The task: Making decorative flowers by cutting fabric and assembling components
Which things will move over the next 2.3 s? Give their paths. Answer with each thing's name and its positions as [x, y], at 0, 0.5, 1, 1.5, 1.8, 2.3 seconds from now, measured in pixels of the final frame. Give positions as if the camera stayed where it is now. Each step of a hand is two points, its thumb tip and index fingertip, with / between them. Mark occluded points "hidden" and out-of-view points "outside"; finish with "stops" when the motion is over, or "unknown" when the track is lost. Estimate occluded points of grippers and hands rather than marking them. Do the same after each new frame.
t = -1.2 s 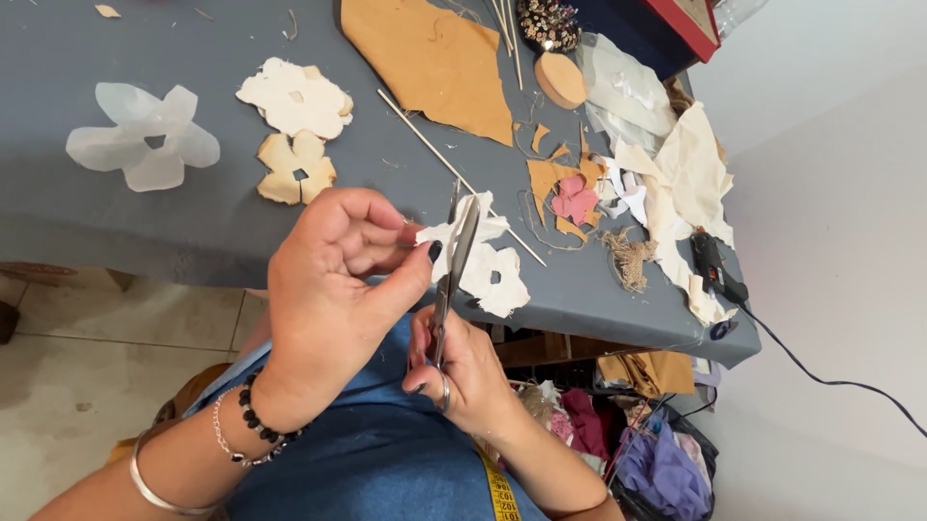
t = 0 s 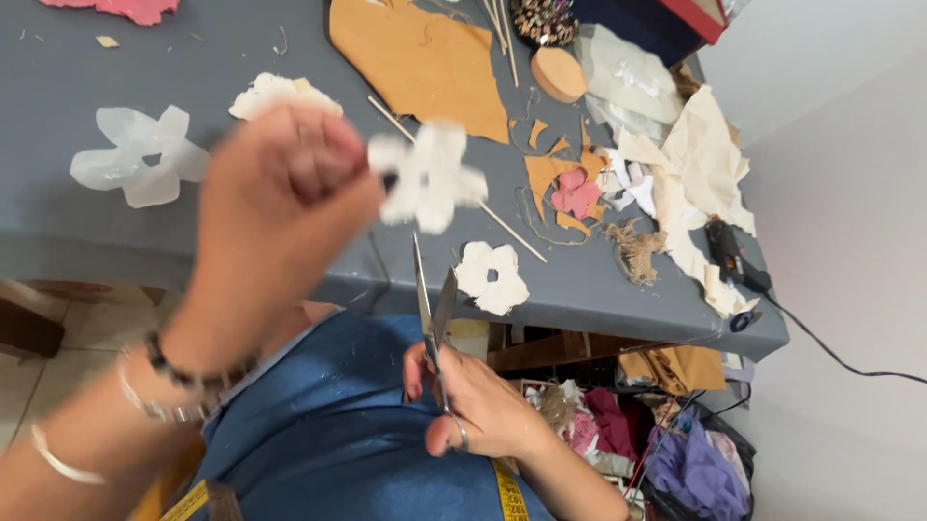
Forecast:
metal scissors: [433, 336] [420, 369] [410, 376] [422, 358] [428, 354] [428, 340]
white fabric flower with broad petals: [285, 98] [300, 110] [284, 71] [420, 245] [432, 289] [430, 278]
left hand: [381, 178]/[361, 159] [281, 101]/[247, 95] [263, 58]/[268, 46] [378, 218]/[391, 212] [402, 269]/[406, 240] [393, 260]/[396, 233]
right hand: [444, 436]/[414, 385] [436, 453]/[394, 416] [426, 460]/[393, 426] [430, 443]/[401, 393] [432, 448]/[408, 392] [393, 418]/[417, 396]

